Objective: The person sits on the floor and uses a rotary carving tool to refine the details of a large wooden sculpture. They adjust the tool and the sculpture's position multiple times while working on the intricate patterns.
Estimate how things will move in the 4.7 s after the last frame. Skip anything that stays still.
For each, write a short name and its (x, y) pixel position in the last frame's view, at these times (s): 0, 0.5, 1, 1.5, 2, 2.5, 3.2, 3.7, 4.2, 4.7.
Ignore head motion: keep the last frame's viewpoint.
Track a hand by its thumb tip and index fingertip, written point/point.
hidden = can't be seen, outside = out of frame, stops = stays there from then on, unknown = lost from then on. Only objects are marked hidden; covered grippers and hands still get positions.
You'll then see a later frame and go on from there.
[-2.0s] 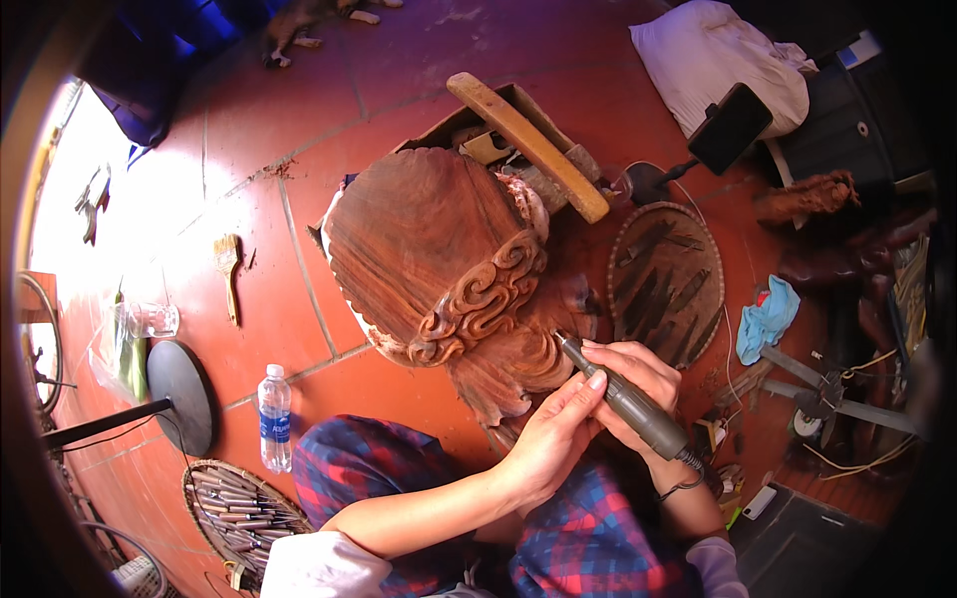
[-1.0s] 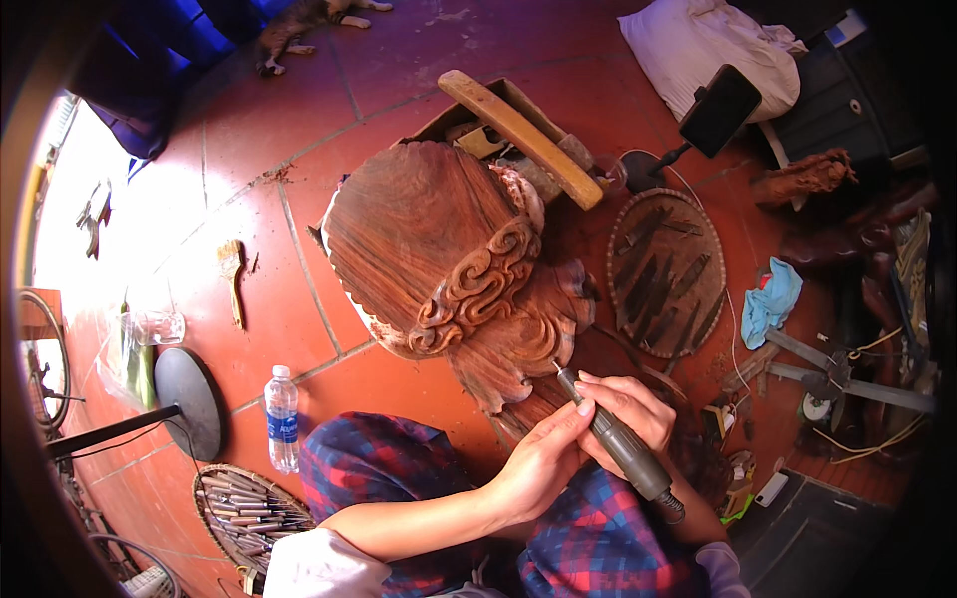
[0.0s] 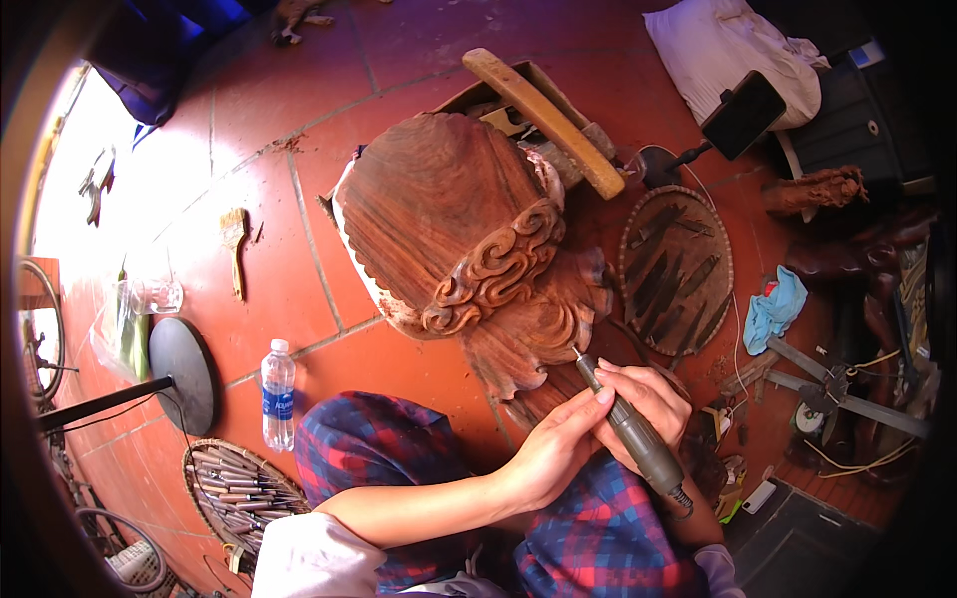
grey rotary carving tool: (631, 425) (616, 430) (614, 421) (612, 419) (600, 405) (620, 421) (615, 416) (603, 403) (614, 414) (612, 407)
left hand: (601, 393)/(631, 388) (580, 396)/(613, 391) (577, 391)/(607, 384) (574, 388)/(606, 379) (557, 373)/(595, 361) (584, 390)/(619, 384) (579, 385)/(612, 375) (564, 372)/(599, 362) (576, 383)/(612, 380) (572, 379)/(609, 371)
right hand: (601, 407)/(607, 370) (581, 412)/(585, 374) (579, 410)/(581, 368) (579, 404)/(576, 367) (567, 391)/(561, 352) (589, 407)/(584, 370) (582, 401)/(575, 365) (572, 386)/(563, 349) (580, 402)/(575, 365) (578, 397)/(572, 359)

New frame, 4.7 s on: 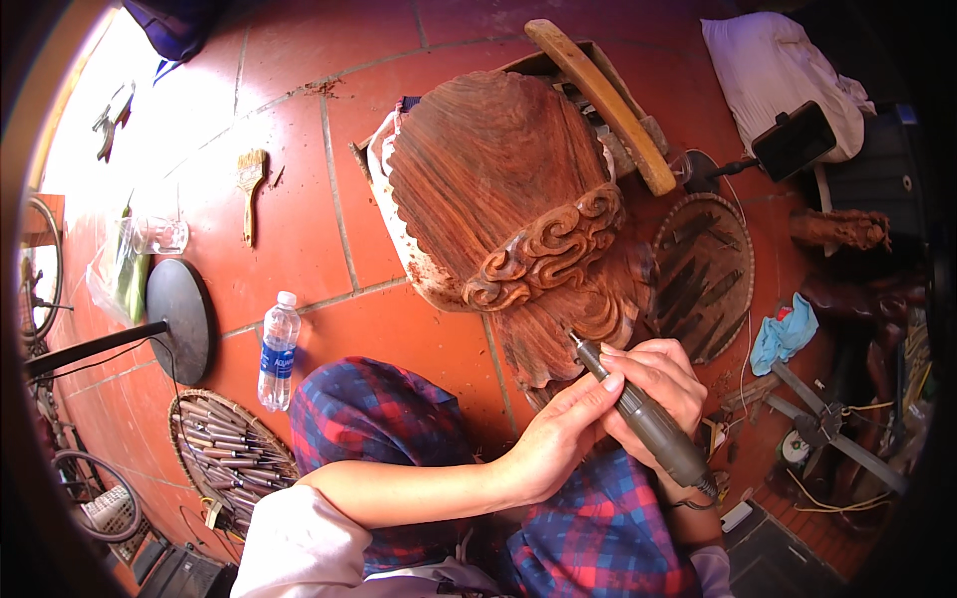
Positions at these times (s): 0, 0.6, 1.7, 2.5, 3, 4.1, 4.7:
grey rotary carving tool: (641, 410) (673, 423) (650, 398) (662, 413) (648, 403) (655, 413) (675, 411)
left hand: (607, 376)/(640, 371) (636, 391)/(667, 380) (591, 356)/(633, 354) (612, 374)/(649, 370) (594, 364)/(633, 361) (603, 374)/(637, 372) (634, 377)/(663, 377)
right hand: (608, 395)/(612, 355) (637, 406)/(647, 372) (606, 385)/(612, 348) (624, 401)/(633, 363) (608, 394)/(615, 354) (616, 401)/(625, 363) (637, 400)/(650, 360)

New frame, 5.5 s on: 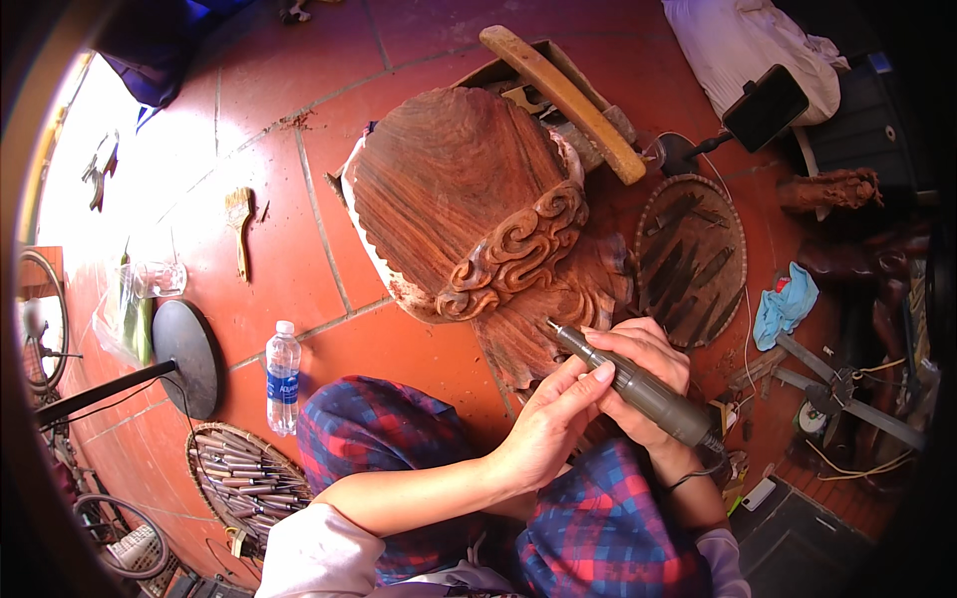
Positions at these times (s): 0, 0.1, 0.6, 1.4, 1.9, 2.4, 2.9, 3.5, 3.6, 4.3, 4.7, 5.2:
grey rotary carving tool: (636, 386) (633, 383) (647, 394) (643, 389) (643, 387) (640, 386) (635, 382) (638, 384) (639, 382) (662, 389) (680, 380) (678, 386)
left hand: (598, 366)/(624, 355) (595, 364)/(621, 354) (613, 374)/(637, 362) (607, 368)/(632, 354) (610, 367)/(635, 350) (605, 367)/(631, 347) (597, 362)/(625, 349) (601, 364)/(628, 352) (599, 362)/(627, 355) (626, 369)/(651, 360) (643, 423)/(649, 388) (637, 484)/(666, 425)
right hand: (593, 379)/(595, 335) (591, 378)/(593, 333) (610, 388)/(613, 347) (603, 385)/(603, 341) (606, 384)/(605, 341) (606, 380)/(601, 339) (597, 377)/(595, 333) (598, 383)/(600, 337) (592, 387)/(598, 335) (623, 386)/(626, 341) (651, 377)/(651, 339) (622, 359)/(637, 348)

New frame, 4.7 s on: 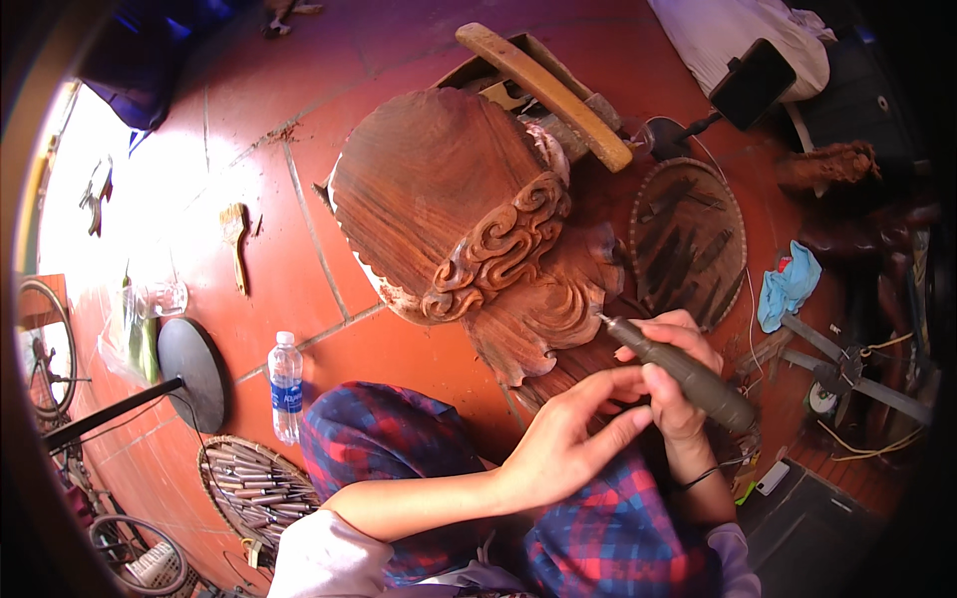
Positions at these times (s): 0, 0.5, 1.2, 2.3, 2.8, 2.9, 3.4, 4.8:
grey rotary carving tool: (679, 369) (678, 376) (669, 360) (661, 360) stops
left hand: (642, 416)/(647, 379) (640, 478)/(666, 417) (637, 458)/(655, 378) unknown
right hand: (648, 368)/(646, 328) (619, 351)/(634, 339) (601, 339)/(618, 328) (596, 338)/(612, 330) (593, 338)/(608, 329) (597, 335)/(613, 328) (587, 342)/(606, 329) (595, 343)/(610, 329)

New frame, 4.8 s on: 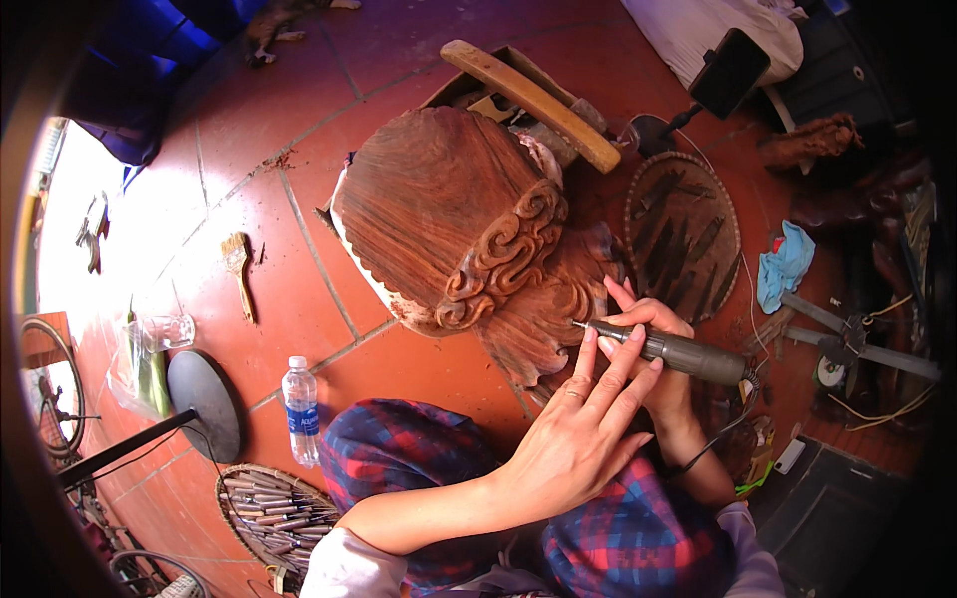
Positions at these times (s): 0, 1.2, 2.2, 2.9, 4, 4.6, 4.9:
grey rotary carving tool: (664, 347) (687, 332) (677, 325) (623, 400) (610, 407) stops
left hand: (639, 440)/(657, 361) (649, 425)/(665, 346) (655, 417)/(665, 346) (593, 358)/(630, 348) (582, 362)/(620, 349) stops
right hand: (601, 338)/(614, 323) (629, 322)/(639, 304) (614, 325)/(626, 305) (596, 370)/(610, 334) (593, 376)/(601, 341) stops

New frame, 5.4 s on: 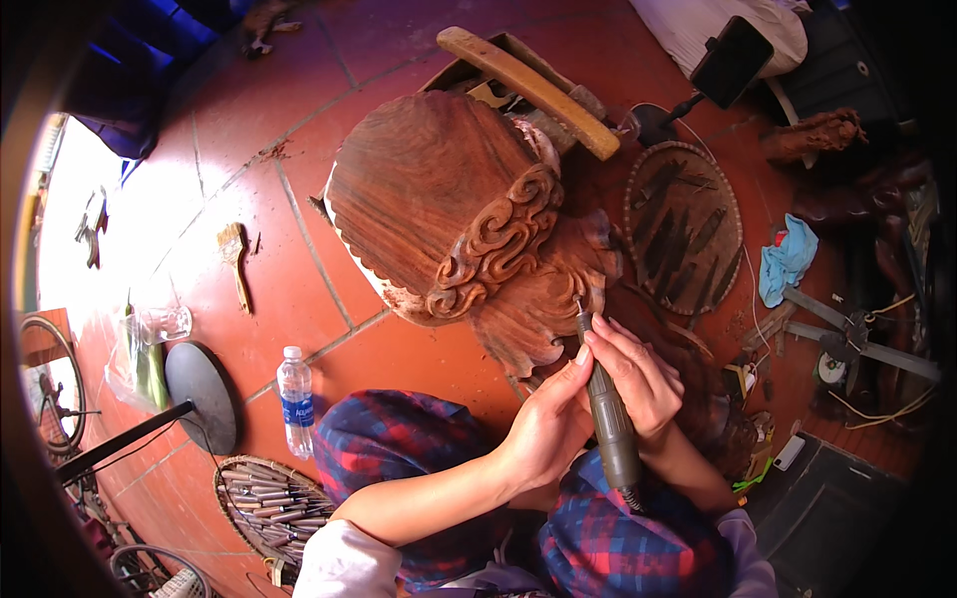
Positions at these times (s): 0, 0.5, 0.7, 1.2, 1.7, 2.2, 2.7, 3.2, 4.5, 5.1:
grey rotary carving tool: (606, 398) (596, 405) (604, 399) (607, 402) (623, 381) (625, 381) (632, 375) (633, 360) (641, 373) (640, 377)
left hand: (575, 351)/(615, 338) (568, 361)/(609, 344) (576, 357)/(613, 338) (575, 358)/(613, 343) (585, 336)/(619, 321) (589, 339)/(622, 320) (593, 333)/(626, 315) (589, 322)/(623, 300) (597, 335)/(632, 313) (598, 342)/(635, 324)
right hand: (587, 369)/(595, 331) (583, 375)/(584, 342) (589, 371)/(593, 336) (590, 372)/(592, 340) (600, 352)/(603, 316) (603, 351)/(604, 318) (604, 345)/(606, 309) (602, 336)/(604, 296) (612, 348)/(608, 312) (610, 353)/(609, 320)

